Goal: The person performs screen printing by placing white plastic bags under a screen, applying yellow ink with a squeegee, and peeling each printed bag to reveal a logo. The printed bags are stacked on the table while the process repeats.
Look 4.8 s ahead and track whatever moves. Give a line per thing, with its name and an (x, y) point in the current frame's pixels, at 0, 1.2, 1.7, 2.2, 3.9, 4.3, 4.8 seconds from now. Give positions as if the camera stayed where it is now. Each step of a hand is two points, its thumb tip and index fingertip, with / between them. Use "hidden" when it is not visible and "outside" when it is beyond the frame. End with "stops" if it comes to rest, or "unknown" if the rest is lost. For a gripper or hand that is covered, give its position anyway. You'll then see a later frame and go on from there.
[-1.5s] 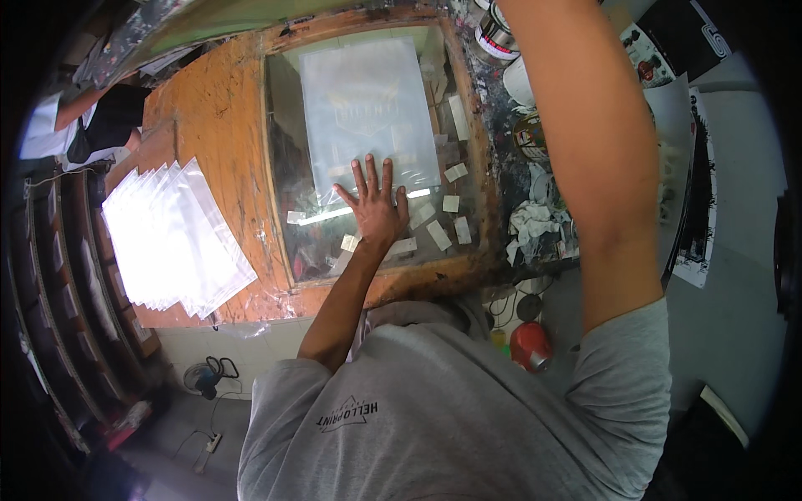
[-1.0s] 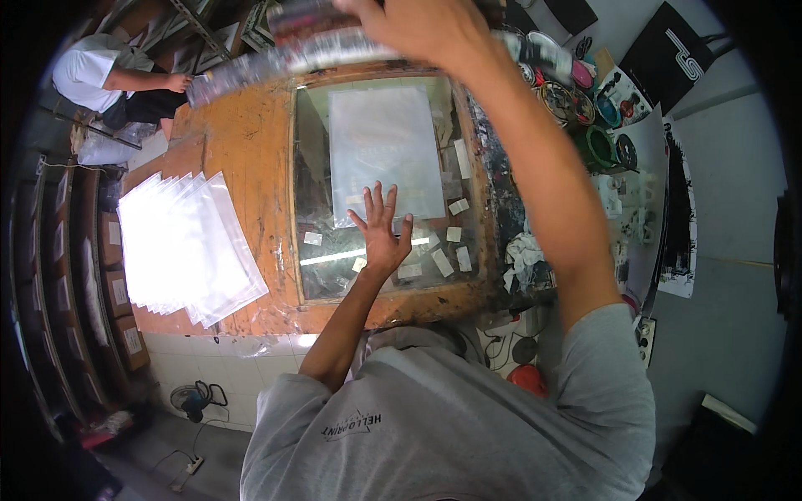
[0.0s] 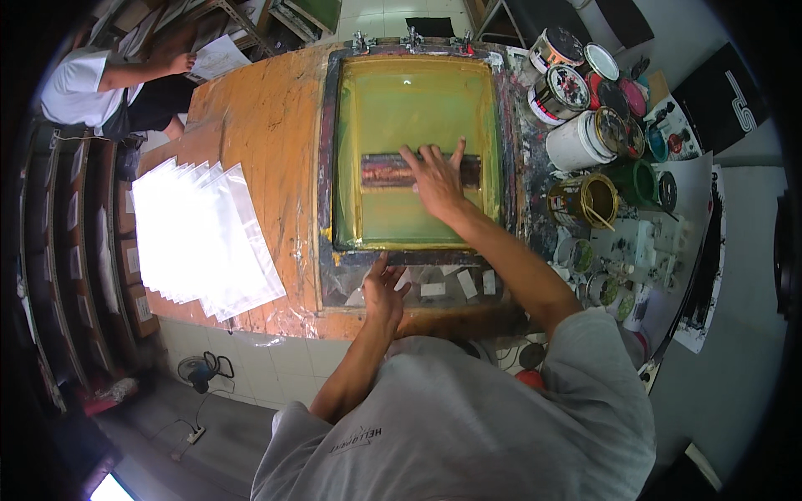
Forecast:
hinged screen printing frame: (417, 153) (396, 111) (410, 42) (420, 0) (344, 34) (420, 133) (420, 154)
ink-stained squeegee: (420, 170) (401, 103) hidden hidden hidden (433, 182) (418, 72)
white plastic bag: hidden (415, 203) (414, 151) (174, 80) stops
white plastic bag: (231, 243) (231, 243) (231, 243) (231, 243) (420, 164) hidden hidden
left hand: (381, 255)/(387, 258) (338, 199)/(334, 191) (377, 118)/(372, 112) (187, 218)/(178, 217) (439, 229)/(436, 202) (381, 271)/(382, 235) (384, 268)/(390, 271)
right hand: (419, 182)/(405, 149) (385, 124)/(405, 64) unknown

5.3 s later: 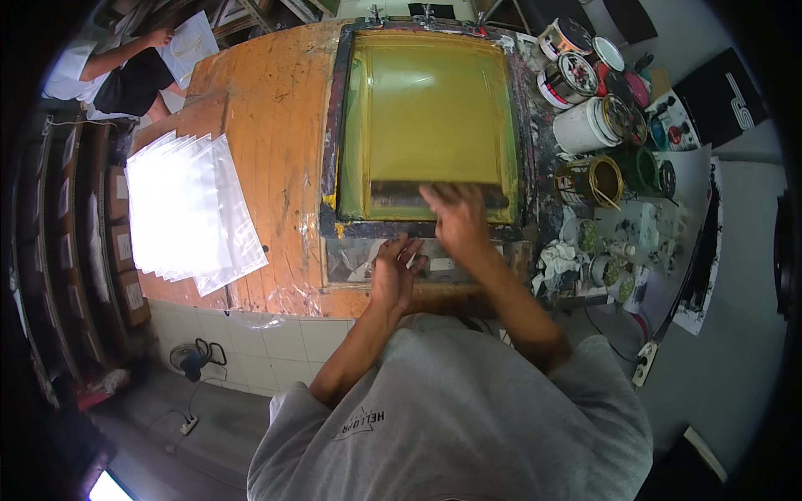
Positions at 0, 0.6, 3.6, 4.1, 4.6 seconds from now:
hinged screen printing frame: (429, 125) (432, 128) (431, 14) (410, 9) (384, 4)
white plastic bag: (215, 215) (215, 215) (409, 127) (427, 132) (429, 137)
left hand: (402, 237)/(401, 238) (394, 233)/(397, 230) (439, 175)/(431, 137) (444, 196)/(441, 168) (451, 205)/(444, 177)
right hand: (442, 208)/(424, 186) (431, 195)/(421, 164) outside unknown

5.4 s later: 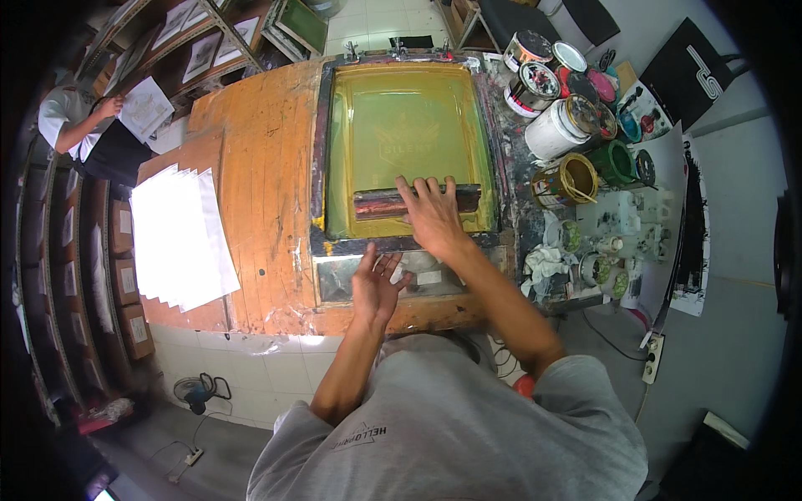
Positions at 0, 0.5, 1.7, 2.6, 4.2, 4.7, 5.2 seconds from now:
hinged screen printing frame: (406, 150) (404, 149) (395, 114) (414, 5) (403, 33) hidden hidden
ink-stained squeegee: (416, 202) (412, 200) (416, 163) hidden hidden hidden hidden
white plastic bag: hidden hidden hidden (340, 150) (200, 63) stops
white plastic bag: (194, 240) (194, 240) (194, 240) (194, 240) (375, 151) (418, 145) (410, 158)
left hand: (369, 248)/(379, 245) (378, 246)/(382, 252) (361, 212)/(363, 224) (275, 144)/(275, 143) (421, 207)/(415, 175) (432, 210)/(421, 181) (430, 227)/(420, 200)
right hand: (409, 207)/(399, 179) (409, 208)/(395, 182) (392, 189)/(395, 143) outside outside unknown

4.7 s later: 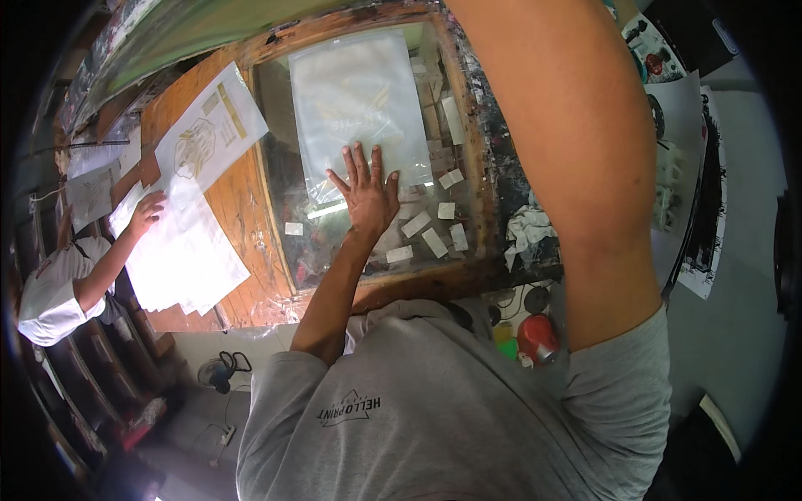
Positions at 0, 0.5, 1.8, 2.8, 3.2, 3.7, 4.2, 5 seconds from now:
hinged screen printing frame: hidden hidden (356, 119) (358, 117) (357, 116) (352, 120) (295, 102) outside
ink-stained squeegee: hidden hidden (338, 41) (376, 188) (354, 84) (354, 80) (325, 159) hidden
white plastic bag: (360, 115) (354, 131) hidden hidden hidden hidden hidden (305, 119)
left hand: (397, 176)/(381, 146) (399, 195)/(383, 167) (344, 246)/(347, 246) (341, 231)/(350, 222) (342, 239)/(350, 234) (342, 242)/(343, 247) (277, 224)/(289, 222) (267, 118)/(267, 115)

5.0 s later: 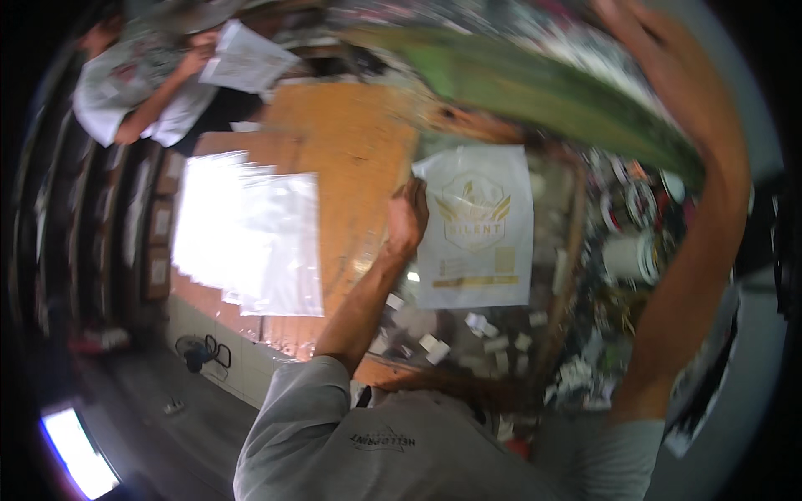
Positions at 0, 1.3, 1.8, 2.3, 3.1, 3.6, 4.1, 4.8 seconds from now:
hinged screen printing frame: (539, 81) (554, 160) (520, 142) (487, 126) (490, 237) (485, 228) (485, 232) (506, 218)
ink-stained squeegee: hidden hidden hidden hidden (486, 294) (488, 233) (494, 204) hidden
white plastic bag: (474, 227) (247, 222) stops
white plastic bag: (276, 244) (456, 227) (490, 232) (486, 241) hidden hidden hidden (508, 276)
left hand: (415, 190)/(416, 186) (486, 276)/(486, 239) (491, 292)/(493, 262) (487, 308)/(489, 282) (429, 318)/(431, 311) (431, 321)/(429, 324) (421, 327)/(426, 330) (447, 229)/(469, 216)
right hand: outside/(603, 29) (578, 46)/(598, 76) unknown

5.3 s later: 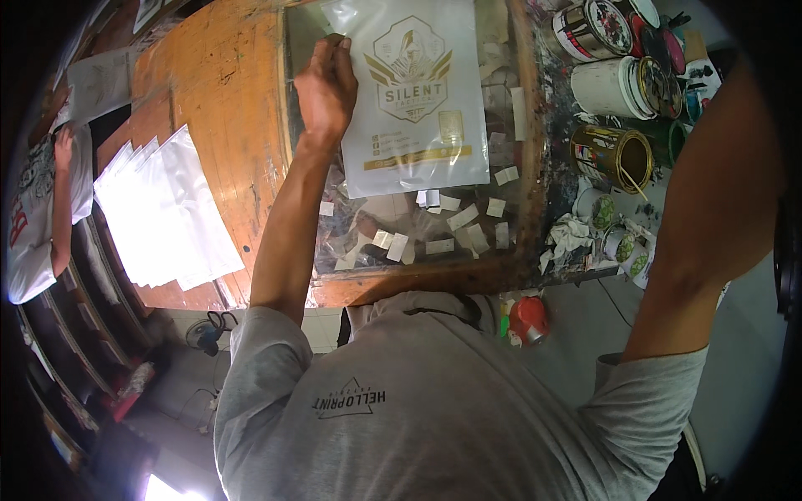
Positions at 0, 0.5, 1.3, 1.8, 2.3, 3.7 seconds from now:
hinged screen printing frame: outside outside outside outside outside (414, 93)
white plastic bag: (411, 98) (88, 82) (88, 82) (88, 82) (88, 82) hidden
white plastic bag: (188, 210) (193, 236) (385, 88) (419, 90) (421, 97) hidden
left hand: (347, 47)/(344, 44) (173, 215)/(163, 218) (437, 127)/(415, 87) (443, 163)/(430, 125) (443, 178)/(434, 143) (384, 228)/(390, 226)

